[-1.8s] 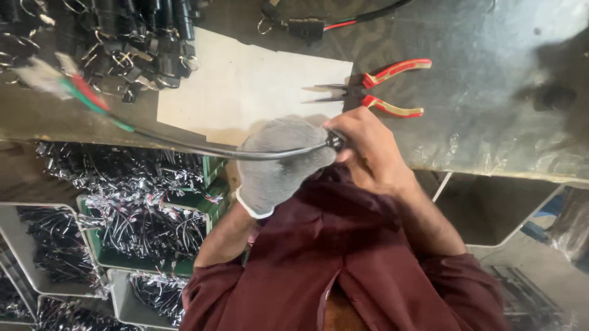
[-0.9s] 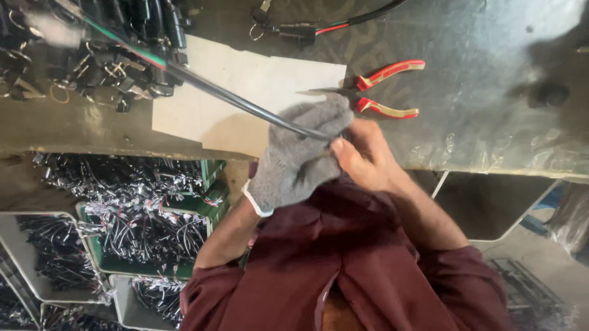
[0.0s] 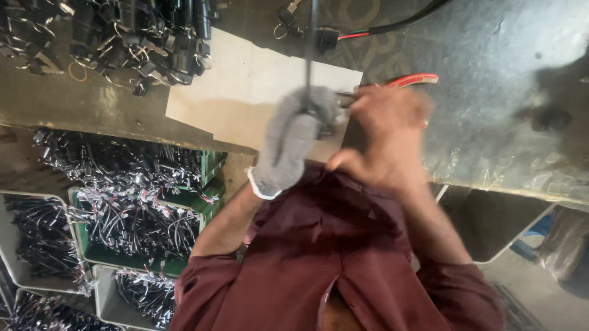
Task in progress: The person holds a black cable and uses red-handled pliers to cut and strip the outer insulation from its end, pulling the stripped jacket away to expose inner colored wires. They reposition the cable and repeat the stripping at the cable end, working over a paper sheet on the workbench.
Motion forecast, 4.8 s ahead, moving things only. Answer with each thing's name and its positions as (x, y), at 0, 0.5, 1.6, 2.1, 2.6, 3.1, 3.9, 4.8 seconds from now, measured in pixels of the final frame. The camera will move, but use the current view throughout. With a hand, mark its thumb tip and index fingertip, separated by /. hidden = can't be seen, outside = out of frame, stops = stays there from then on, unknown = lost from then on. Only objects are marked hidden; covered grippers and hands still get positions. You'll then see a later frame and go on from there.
red-handled long-nose pliers: (377, 92) (417, 128) (359, 147) (353, 146) (356, 110) (376, 99) stops
black cable with key switch: (311, 51) (395, 85) (383, 83) (397, 84) (276, 100) hidden hidden hidden
black cable with key switch: (377, 30) (377, 30) (377, 30) (377, 30) (377, 30) (381, 34) (302, 164) (434, 207)
left hand: (317, 129)/(327, 99) (328, 154)/(342, 131) (325, 156)/(316, 117) (335, 174)/(328, 113) (297, 134)/(270, 82) (290, 77)/(262, 13) (358, 188)/(367, 154) (416, 225)/(402, 190)
right hand: (327, 161)/(359, 102) (367, 131)/(368, 105) (348, 149)/(365, 137) (337, 148)/(356, 131) (332, 123)/(364, 95) (398, 44)/(395, 32) (354, 206)/(336, 192) (571, 257)/(535, 237)

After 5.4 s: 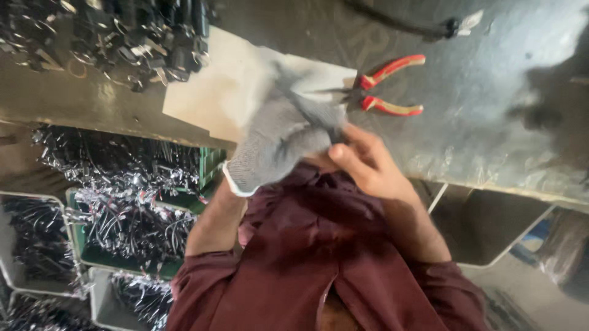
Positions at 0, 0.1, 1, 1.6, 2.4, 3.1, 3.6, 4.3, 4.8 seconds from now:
red-handled long-nose pliers: (367, 93) (367, 93) (367, 93) (367, 93) (366, 93) (356, 139) (354, 146) (352, 146) (354, 108)
black cable with key switch: (304, 106) (238, 102) (265, 59) (275, 124) (292, 48) (382, 110) (368, 75) (392, 75) (275, 95)
left hand: (332, 134)/(339, 119) (325, 125)/(323, 106) (328, 136)/(328, 121) (329, 196)/(348, 168) (295, 114)/(308, 98) (311, 151)/(321, 104) (338, 167)/(319, 117) (331, 168)/(321, 114) (283, 129)/(276, 91)
right hand: (333, 149)/(318, 131) (335, 151)/(337, 119) (338, 144)/(330, 129) (344, 185)/(313, 166) (353, 119)/(379, 70) (330, 131)/(355, 124) (341, 150)/(350, 128) (336, 146)/(350, 135) (337, 117)/(359, 91)

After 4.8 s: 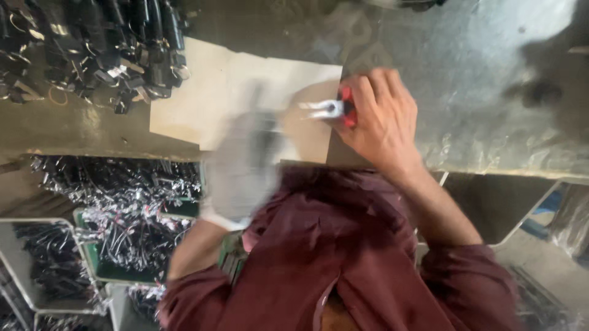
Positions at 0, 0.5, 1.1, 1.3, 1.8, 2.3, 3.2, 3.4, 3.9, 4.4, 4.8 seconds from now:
red-handled long-nose pliers: (342, 109) (364, 85) stops
black cable with key switch: hidden hidden (438, 49) (270, 156) (259, 147) (472, 207) (233, 134) (220, 154) (245, 128) (248, 122) (230, 106)
left hand: (271, 139)/(258, 102) (271, 78)/(248, 30) (341, 157)/(338, 137) (337, 169)/(334, 151) (286, 171)/(296, 167) (376, 196)/(373, 178) (324, 146)/(324, 131) (328, 166)/(324, 145) (339, 164)/(331, 141) (331, 156)/(319, 134) (325, 155)/(322, 130)

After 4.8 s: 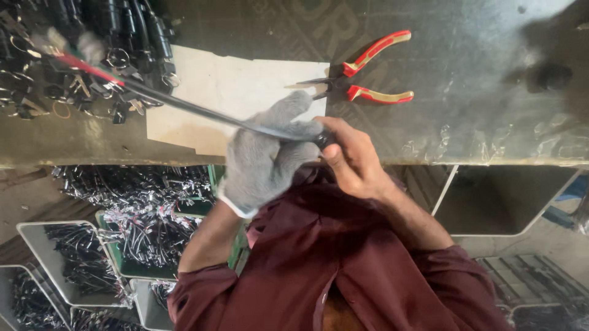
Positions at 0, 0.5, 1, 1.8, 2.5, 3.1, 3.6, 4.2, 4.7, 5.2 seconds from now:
red-handled long-nose pliers: (352, 81) (352, 81) (352, 81) (361, 83) (341, 131) (343, 145) (338, 141) (337, 125) (336, 110) (352, 78)
black cable with key switch: (207, 113) (218, 113) (257, 86) (293, 60) (356, 93) (335, 72) (345, 69) (394, 124) (268, 108) hidden
left hand: (315, 152)/(309, 128) (318, 161)/(327, 126) (313, 151)/(318, 146) (291, 134)/(302, 115) (311, 175)/(299, 112) (309, 160)/(288, 123) (318, 155)/(289, 115) (330, 195)/(334, 140) (283, 142)/(270, 109) (293, 80)/(276, 32)
right hand: (329, 147)/(319, 126) (319, 145)/(304, 133) (314, 158)/(300, 156) (352, 103)/(368, 72) (324, 130)/(337, 115) (342, 147)/(349, 132) (329, 145)/(340, 132) (307, 144)/(336, 131) (317, 122)/(340, 90) outside

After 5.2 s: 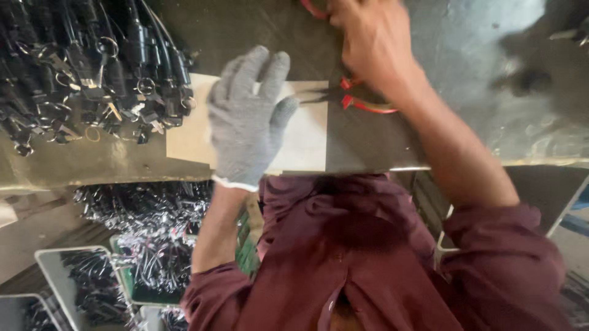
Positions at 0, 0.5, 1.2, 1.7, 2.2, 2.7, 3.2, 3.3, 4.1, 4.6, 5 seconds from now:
black cable with key switch: (339, 15) (351, 105) (271, 173) (393, 192) (289, 122) (201, 175) (228, 97) (239, 93) (241, 90) (214, 116) (223, 106)
left hand: (294, 98)/(276, 57) (324, 167)/(318, 147) (287, 193)/(305, 170) (394, 211)/(380, 175) (305, 160)/(316, 146) (320, 163)/(305, 145) (314, 153)/(299, 126) (312, 150)/(297, 119) (317, 163)/(316, 122) (306, 154)/(268, 119) (302, 155)/(272, 123)
right hand: (343, 21)/(338, 10) (355, 104)/(327, 111) (302, 190)/(314, 175) (584, 187)/(521, 234) (335, 139)/(305, 131) (323, 162)/(318, 134) (319, 159)/(318, 130) (320, 155)/(319, 128) (317, 154)/(305, 142) (324, 149)/(311, 129) (313, 150)/(308, 141)

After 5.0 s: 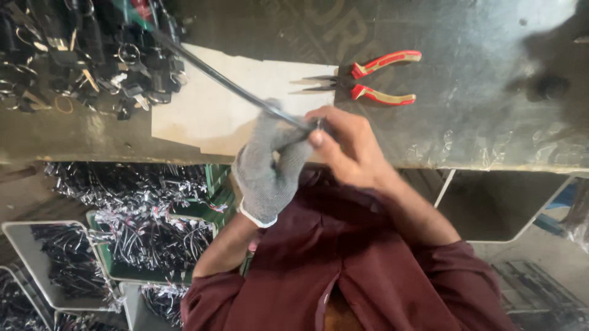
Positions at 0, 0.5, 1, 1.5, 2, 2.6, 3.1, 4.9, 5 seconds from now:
red-handled long-nose pliers: (359, 82) (359, 82) (359, 82) (362, 86) (343, 140) (341, 142) (344, 151) (360, 74) (360, 74)
black cable with key switch: (225, 82) (233, 108) (299, 56) (329, 71) (402, 91) (345, 68) (372, 74) hidden hidden
left hand: (307, 140)/(277, 104) (328, 181)/(337, 147) (317, 129)/(324, 107) (293, 129)/(304, 115) (303, 161)/(310, 120) (327, 168)/(300, 116) (313, 157)/(304, 122) (293, 110)/(276, 70) (305, 99)/(273, 45)
right hand: (318, 135)/(313, 125) (336, 170)/(311, 152) (331, 135)/(334, 106) (346, 108)/(374, 75) (323, 135)/(342, 119) (330, 144)/(345, 125) (336, 154)/(346, 138) unknown

